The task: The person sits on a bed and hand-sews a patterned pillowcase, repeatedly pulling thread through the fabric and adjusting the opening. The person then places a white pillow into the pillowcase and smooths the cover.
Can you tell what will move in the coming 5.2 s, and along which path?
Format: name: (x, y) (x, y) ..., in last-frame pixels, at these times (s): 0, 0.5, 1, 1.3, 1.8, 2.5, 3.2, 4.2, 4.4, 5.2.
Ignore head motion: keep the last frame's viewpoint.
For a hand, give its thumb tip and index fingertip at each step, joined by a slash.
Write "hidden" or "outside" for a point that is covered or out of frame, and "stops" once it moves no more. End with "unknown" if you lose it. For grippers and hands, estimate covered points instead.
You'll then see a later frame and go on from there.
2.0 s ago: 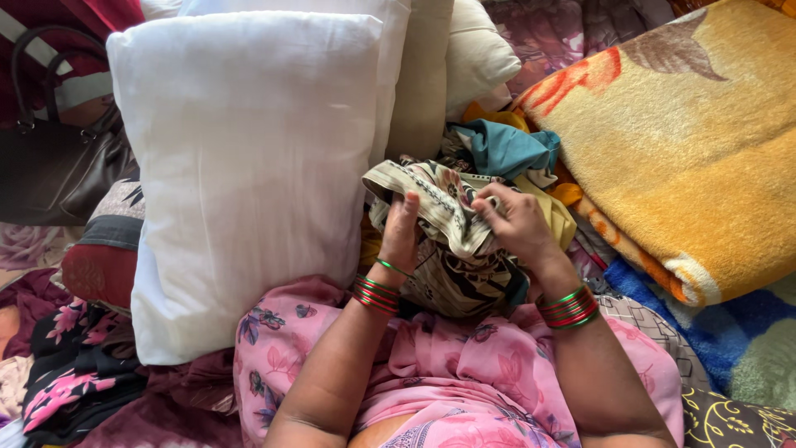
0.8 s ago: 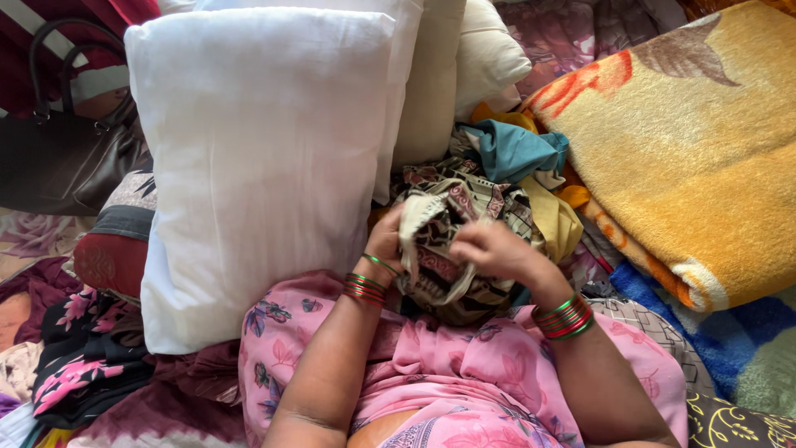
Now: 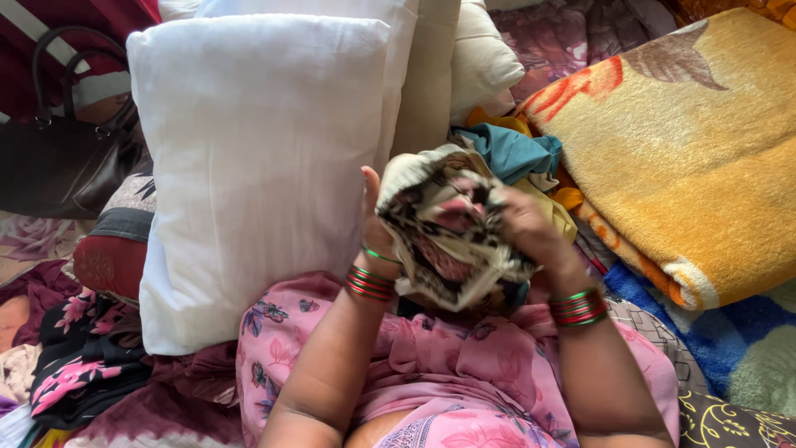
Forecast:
floral patterned pillowcase: (448, 230) (505, 178) (474, 189) (469, 225) (437, 196) (428, 203) (463, 203) (480, 205) (473, 208) (454, 230)
left hand: (363, 169)/(434, 162) (460, 218)/(459, 213) (419, 201)/(432, 186) (406, 197)/(438, 187) (409, 208)/(418, 185) (382, 175)/(399, 163) (417, 184)/(431, 187) (440, 183)/(442, 187) (447, 182)/(449, 184) (396, 164)/(404, 161)
right hand: (500, 208)/(480, 205) (551, 174)/(547, 157) (566, 177)/(556, 165) (563, 165)/(572, 162) (461, 222)/(460, 212) (440, 262)/(438, 254) (529, 177)/(526, 178) (571, 174)/(568, 144) (525, 175)/(527, 167) (506, 193)/(513, 172)

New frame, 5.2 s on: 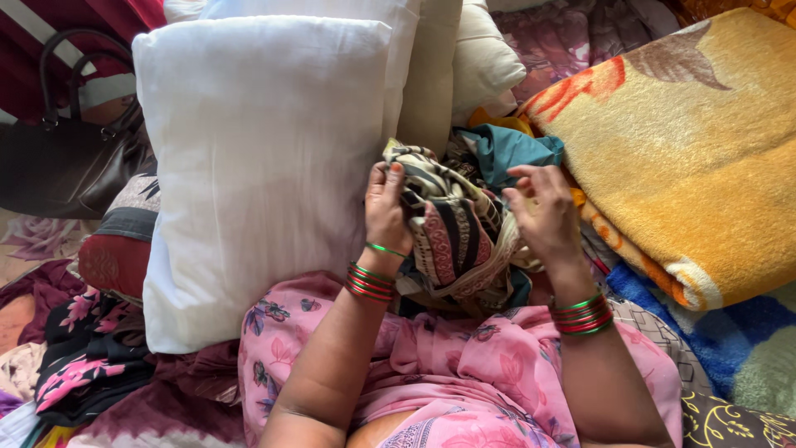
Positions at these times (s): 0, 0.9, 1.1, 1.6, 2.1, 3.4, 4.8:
floral patterned pillowcase: (454, 230) (477, 225) (476, 210) (476, 231) (469, 241) (463, 242) (462, 238)
left hand: (397, 165)/(405, 162) (450, 203)/(445, 180) (487, 247)/(497, 230) (473, 231)/(469, 215) (463, 197)/(459, 190) (464, 211)/(457, 196) (438, 219)/(445, 211)
right hand: (506, 194)/(514, 173) (521, 176)/(521, 186) (523, 174)/(519, 181) (498, 188)/(493, 193) (464, 221)/(470, 203) (491, 204)/(487, 198) (489, 205)/(492, 197)

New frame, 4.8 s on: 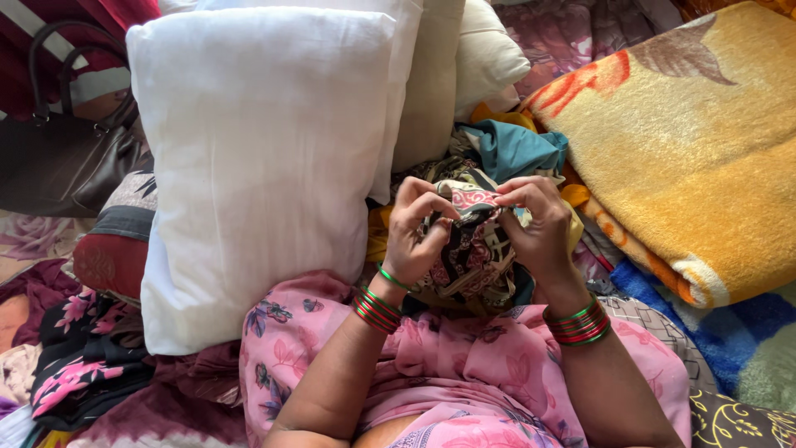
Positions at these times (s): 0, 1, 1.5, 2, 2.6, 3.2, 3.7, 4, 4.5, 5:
floral patterned pillowcase: (470, 243) (458, 238) (454, 232) (474, 234) (469, 225) (486, 244) (475, 233) (488, 238) (474, 247) (472, 243)
left hand: (445, 224)/(452, 216) (459, 235)/(454, 227) (438, 200)/(432, 198) (440, 209)/(433, 208) (378, 206)/(373, 199) (482, 218)/(482, 183) (431, 170)/(431, 149) (498, 225)/(502, 213) (467, 235)/(454, 234) (463, 208)/(456, 209)
right hand: (497, 209)/(500, 200) (462, 224)/(465, 217) (465, 232)/(474, 218) (518, 206)/(505, 196) (524, 201)/(522, 188) (496, 196)/(498, 190) (502, 182)/(501, 176) (515, 166)/(510, 175) (467, 214)/(477, 184) (487, 203)/(473, 193)

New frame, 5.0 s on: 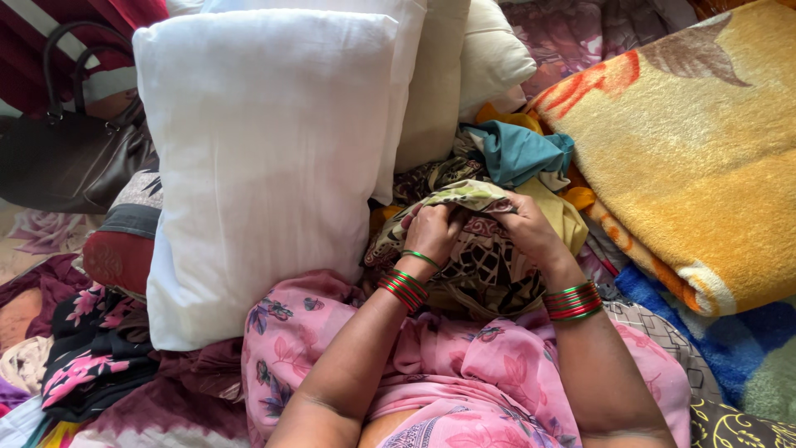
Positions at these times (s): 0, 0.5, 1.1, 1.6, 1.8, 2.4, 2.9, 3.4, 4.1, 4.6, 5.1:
floral patterned pillowcase: (473, 246) (483, 242) (483, 240) (480, 244) (479, 243) (445, 226) (499, 189) (511, 188) (482, 188) (527, 236) (601, 151)
left hand: (464, 212)/(458, 212) (471, 225)/(460, 219) (462, 210)/(456, 214) (474, 219)/(477, 206) (464, 214)/(465, 202) (346, 158)/(334, 145) (322, 155)/(318, 143) (387, 181)/(395, 171) (327, 167)/(317, 162) (340, 184)/(342, 169) (423, 35)/(431, 10)
right hand: (488, 207)/(474, 196) (519, 181)/(508, 176) (506, 192)/(494, 185) (499, 194)/(486, 197) (496, 201)/(483, 201) (512, 231)/(507, 192) (689, 172)/(689, 168) (546, 221)/(554, 221) (603, 186)/(602, 178) (740, 213)/(702, 211) outside

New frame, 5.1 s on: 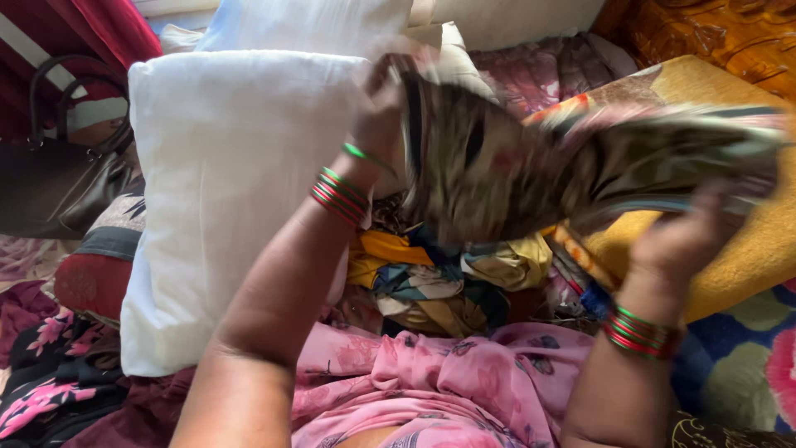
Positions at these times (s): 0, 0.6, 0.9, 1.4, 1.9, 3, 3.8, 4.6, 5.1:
floral patterned pillowcase: (547, 168) (465, 126) (469, 127) (471, 118) (498, 143) (410, 210) (410, 210) (410, 210) (477, 158)
white pillow: (236, 199) (236, 199) (236, 199) (236, 199) (236, 199) (238, 193) (247, 188) (650, 272) (614, 319)
left hand: (401, 77)/(408, 58) (459, 228)/(442, 209) (446, 213)/(442, 213) (449, 213)/(441, 208) (390, 189)/(390, 195) (264, 172)/(254, 157) (208, 166)/(187, 141) (559, 276)/(559, 261) (466, 292)/(465, 270)
right hand: (722, 183)/(752, 144) (459, 263)/(456, 248) (450, 261)/(444, 234) (457, 253)/(446, 231) (556, 204)/(603, 184) (356, 183)/(378, 157) (388, 185)/(414, 163) unknown

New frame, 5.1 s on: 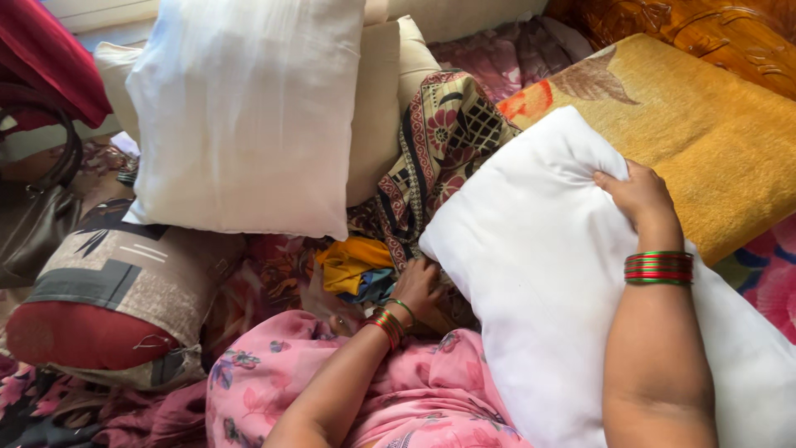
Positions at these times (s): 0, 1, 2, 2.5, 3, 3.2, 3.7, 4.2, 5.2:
floral patterned pillowcase: (442, 156) (443, 144) (443, 157) (449, 139) (465, 123) (474, 131) (479, 130) (466, 138) (468, 131)
white pillow: (591, 305) (587, 334) (597, 331) (584, 326) (572, 324) (569, 330) (565, 329) (565, 329) (565, 322)
left hand: (445, 289)/(442, 267) (444, 165)/(443, 164) (432, 266)/(431, 267) (435, 211)/(444, 203) (415, 141)/(413, 141) (434, 118)/(422, 115) (500, 174)/(502, 160) (395, 148)/(398, 140) (431, 172)/(422, 162)
right hand: (593, 179)/(612, 166) (454, 206)/(469, 163) (488, 209)/(486, 188) (561, 184)/(584, 186) (515, 210)/(515, 198) (485, 229)/(479, 215) (490, 183)/(504, 166) (519, 181)/(530, 179) (500, 206)/(509, 198)

